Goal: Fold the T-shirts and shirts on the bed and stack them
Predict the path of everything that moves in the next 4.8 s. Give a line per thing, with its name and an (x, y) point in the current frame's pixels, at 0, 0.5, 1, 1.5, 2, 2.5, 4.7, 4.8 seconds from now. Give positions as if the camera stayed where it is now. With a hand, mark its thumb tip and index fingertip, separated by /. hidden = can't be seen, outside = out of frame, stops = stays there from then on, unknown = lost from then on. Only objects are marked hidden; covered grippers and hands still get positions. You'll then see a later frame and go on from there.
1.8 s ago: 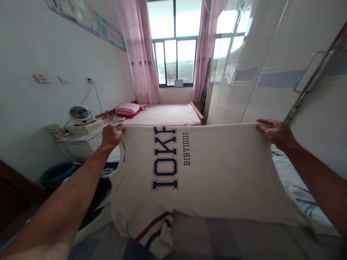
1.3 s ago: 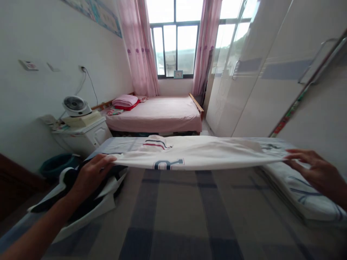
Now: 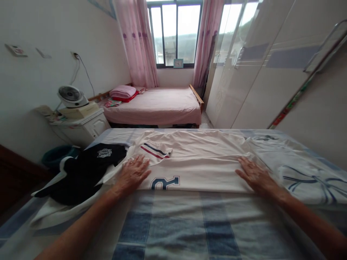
left hand: (149, 170)/(150, 160) (146, 167)/(143, 159) (147, 143)/(148, 140) (145, 143)/(146, 140) (140, 145)/(141, 145) (126, 163)/(133, 163) (146, 126)/(144, 120) (144, 128)/(143, 121)
right hand: (238, 172)/(234, 161) (227, 164)/(226, 155) (172, 145)/(174, 149) (170, 151)/(170, 151) (168, 151)/(168, 152) (164, 157)/(166, 167) (230, 131)/(228, 131) (231, 133)/(229, 132)

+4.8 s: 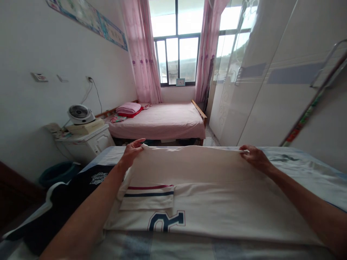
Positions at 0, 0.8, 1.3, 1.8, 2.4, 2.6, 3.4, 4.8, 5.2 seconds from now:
white T-shirt with navy lettering: (198, 192) (203, 199) (204, 199) (202, 199) (200, 195) (200, 197) (202, 200) (207, 200) (208, 206)
left hand: (145, 148)/(145, 140) (132, 172)/(138, 166) (139, 167)/(140, 168) (140, 167)/(139, 169) (138, 165)/(138, 165) (142, 170)/(139, 175) (143, 177)/(146, 170) (125, 194)/(118, 194) (120, 196)/(111, 195)
right hand: (242, 153)/(239, 152) (266, 170)/(255, 165) (275, 171)/(270, 172) (257, 163)/(262, 165) (263, 161)/(258, 155) (219, 170)/(215, 165) (175, 182)/(169, 179) (173, 192)/(173, 178) (170, 200)/(170, 181)

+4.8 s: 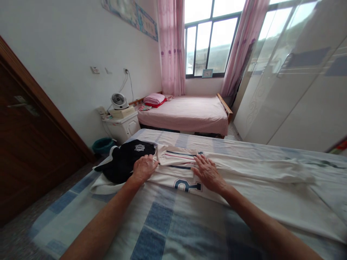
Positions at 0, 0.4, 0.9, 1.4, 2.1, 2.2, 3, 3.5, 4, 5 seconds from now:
white T-shirt with navy lettering: (222, 179) (222, 183) (225, 180) (242, 184) (231, 181) (224, 177) (214, 176) (212, 177) (212, 177) (215, 176)
left hand: (157, 161)/(152, 161) (155, 160)/(148, 160) (149, 164)/(146, 168) (192, 161)/(192, 164) (181, 157)/(179, 157) (175, 155)/(174, 154) (185, 163)/(189, 160) (182, 156)/(184, 158) (188, 151)/(191, 150) (180, 154)/(175, 151)
right hand: (193, 168)/(194, 159) (190, 171)/(191, 160) (191, 175)/(190, 163) (192, 177)/(190, 163) (226, 179)/(220, 165) (239, 181)/(233, 167) (275, 186)/(272, 176) (270, 172)/(269, 174) (264, 162)/(266, 168) (254, 175)/(256, 167)

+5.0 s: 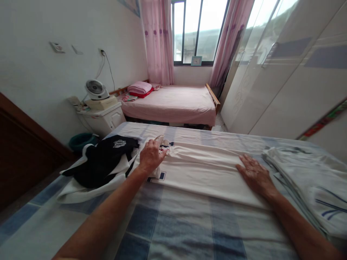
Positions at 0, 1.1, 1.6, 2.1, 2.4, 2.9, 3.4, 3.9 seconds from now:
white T-shirt with navy lettering: (203, 170) (202, 171) (202, 170) (201, 170) (200, 170) (218, 174) (226, 174) (220, 170)
left hand: (167, 150)/(161, 147) (160, 150)/(151, 149) (155, 149)/(150, 147) (152, 151)/(151, 147) (150, 145)/(150, 144) (218, 141)/(213, 139) (217, 168)/(219, 164) (194, 171)/(187, 157)
right hand: (239, 165)/(240, 158) (242, 166)/(240, 158) (242, 166)/(240, 158) (242, 166)/(240, 159) (242, 166)/(240, 158) (249, 161)/(243, 156) (256, 159)/(247, 156) (217, 178)/(213, 168)

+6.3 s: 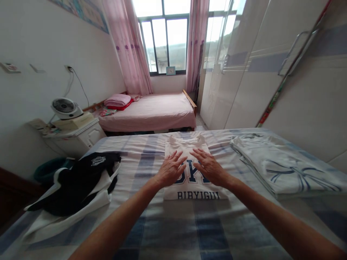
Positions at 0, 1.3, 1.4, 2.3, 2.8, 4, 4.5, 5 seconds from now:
white T-shirt with navy lettering: (191, 168) (191, 168) (191, 168) (190, 152) (191, 142) (235, 129) (256, 143) (276, 157)
left hand: (185, 166)/(188, 158) (173, 158)/(169, 153) (174, 159)/(170, 151) (173, 142)/(172, 132) (169, 154)/(171, 154) (164, 154)/(163, 148) (164, 153)/(162, 147) unknown
right hand: (193, 163)/(189, 153) (203, 153)/(206, 155) (203, 153)/(206, 155) (205, 143)/(202, 133) (216, 149)/(215, 148) (246, 126)/(247, 119) unknown

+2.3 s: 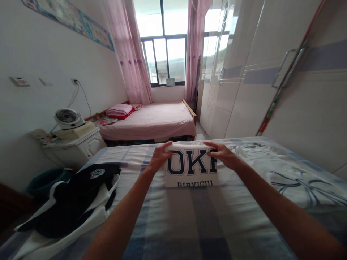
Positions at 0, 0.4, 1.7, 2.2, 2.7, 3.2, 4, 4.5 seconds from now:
white T-shirt with navy lettering: (191, 163) (192, 153) (235, 140) (257, 154) (279, 168) stops
left hand: (174, 153)/(172, 143) (170, 166)/(172, 166) (165, 165)/(163, 159) (164, 164)/(162, 157) unknown
right hand: (206, 154)/(202, 143) (218, 161)/(216, 159) (246, 137)/(246, 130) unknown

